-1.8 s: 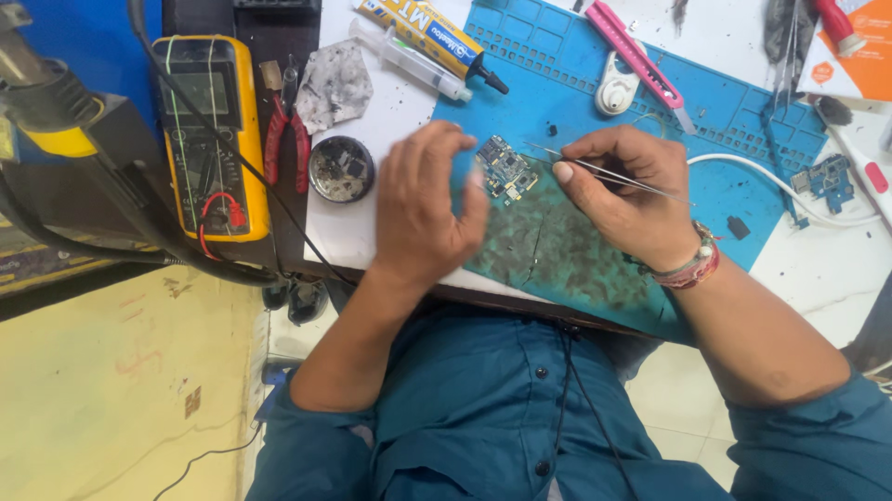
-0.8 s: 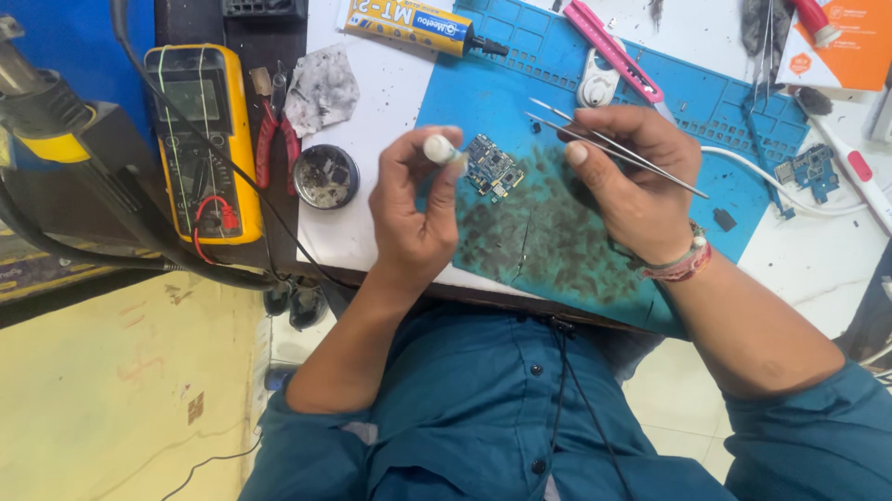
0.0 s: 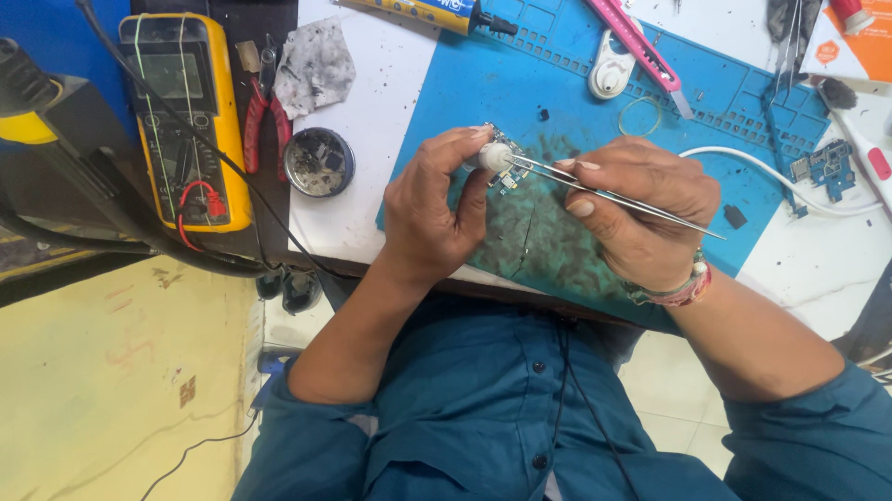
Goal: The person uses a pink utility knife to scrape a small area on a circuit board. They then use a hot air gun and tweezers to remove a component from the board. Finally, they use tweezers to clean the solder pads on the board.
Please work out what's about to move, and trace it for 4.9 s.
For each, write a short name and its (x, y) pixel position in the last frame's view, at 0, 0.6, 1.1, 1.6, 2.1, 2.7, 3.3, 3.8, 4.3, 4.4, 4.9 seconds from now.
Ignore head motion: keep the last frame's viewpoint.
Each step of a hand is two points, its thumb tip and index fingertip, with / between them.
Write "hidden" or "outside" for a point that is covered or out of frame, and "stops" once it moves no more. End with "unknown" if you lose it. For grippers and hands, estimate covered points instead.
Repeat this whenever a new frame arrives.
clear plastic syringe: (492, 156) (493, 156) (409, 59) (369, 70) stops
straight silver tweezers: (615, 196) (615, 198) (624, 165) (612, 173) (605, 176) (593, 191) (584, 207) stops
small circuit board: (507, 161) (507, 161) (507, 161) (507, 161) (485, 162) stops
left hand: (491, 163)/(477, 136) (491, 164)/(477, 140) (403, 101)/(395, 50) (492, 194)/(465, 118) (502, 199)/(472, 116) (500, 197)/(473, 118) stops
right hand: (571, 203)/(580, 170) (570, 202)/(579, 172) (578, 167)/(581, 144) (560, 167)/(563, 154) (558, 172)/(560, 162) (555, 180)/(555, 168) (553, 193)/(549, 181) stops

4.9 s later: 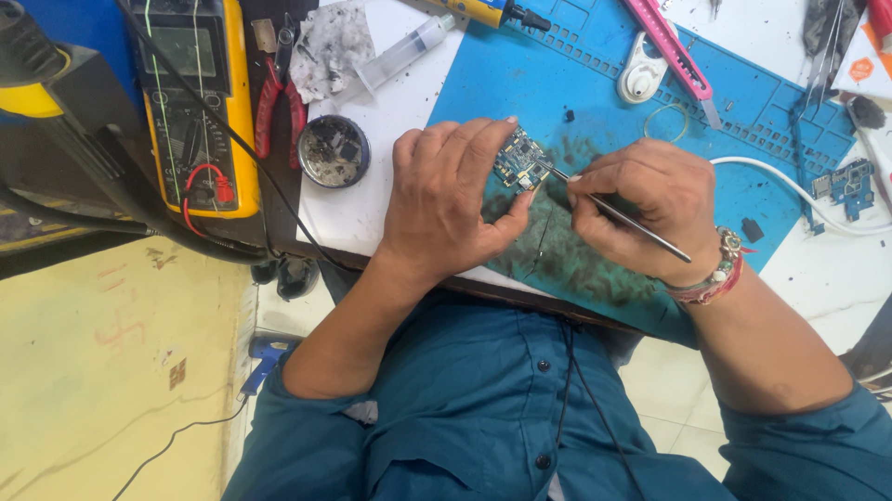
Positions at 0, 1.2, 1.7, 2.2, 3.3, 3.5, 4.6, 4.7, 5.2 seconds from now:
straight silver tweezers: (616, 210) (615, 213) (627, 194) (616, 209) (602, 221) (607, 219) (608, 115) stops
dark curved-tip tweezers: (825, 58) (825, 58) (825, 58) (825, 58) (825, 58) (825, 58) hidden hidden (748, 75)
white cable: (790, 182) (790, 182) (790, 182) (790, 182) (790, 182) (790, 182) (689, 167) (689, 169) (664, 218)
right hand: (582, 196)/(580, 183) (578, 198)/(576, 184) (582, 177)/(584, 155) (581, 196)/(577, 178) (576, 206)/(567, 189) (579, 198)/(576, 182) (823, 76)/(843, 46) (838, 61)/(848, 28) (732, 124)/(722, 109)

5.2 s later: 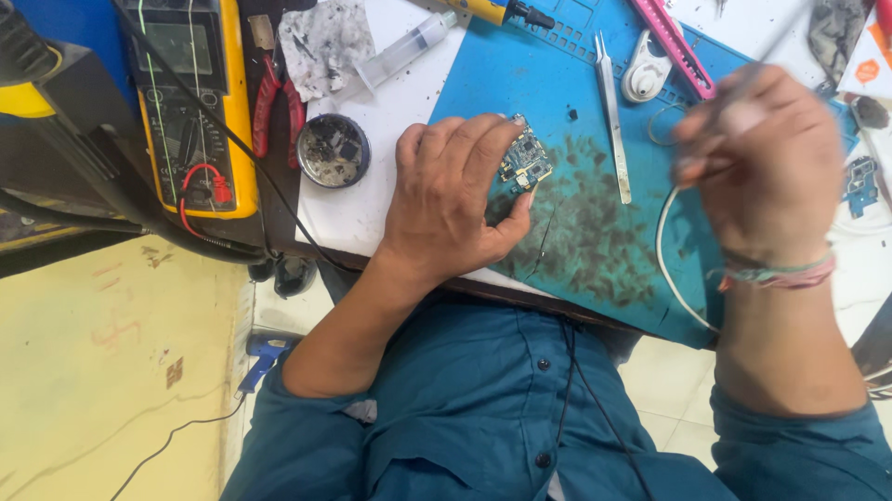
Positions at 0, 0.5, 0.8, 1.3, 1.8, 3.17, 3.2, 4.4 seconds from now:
dark curved-tip tweezers: (753, 72) (673, 145) (617, 186) (604, 197) stops
white cable: (665, 216) (787, 181) stops
right hand: (735, 121)/(725, 106) (618, 162)/(625, 141) (578, 183)/(583, 164) (567, 189)/(564, 168) (565, 190)/(559, 169) (570, 185)/(567, 167) stops

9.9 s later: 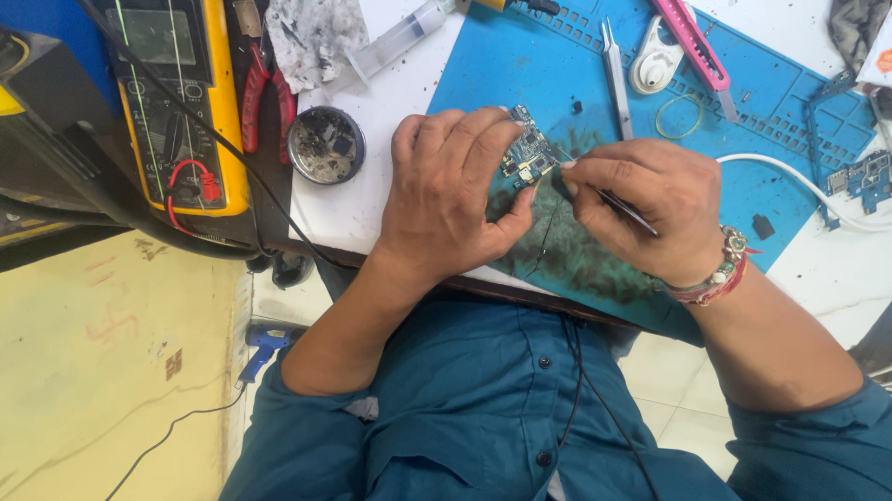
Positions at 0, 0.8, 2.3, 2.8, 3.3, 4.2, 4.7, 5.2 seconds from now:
straight silver tweezers: (620, 102) (620, 102) (620, 102) (672, 63) (719, 148) (647, 185) stops
dark curved-tip tweezers: (610, 198) (612, 199) (743, 33) (749, 64) stops
pink utility knife: (691, 39) (691, 39) (691, 39) (711, 34) stops
left hand: (526, 191)/(513, 126) (526, 191)/(513, 125) (532, 196)/(514, 141) stops
right hand: (577, 187)/(570, 169) (578, 189)/(570, 168) (649, 108)/(681, 91) (681, 120)/(701, 111) (667, 121)/(675, 118) (580, 169)/(583, 151) stops

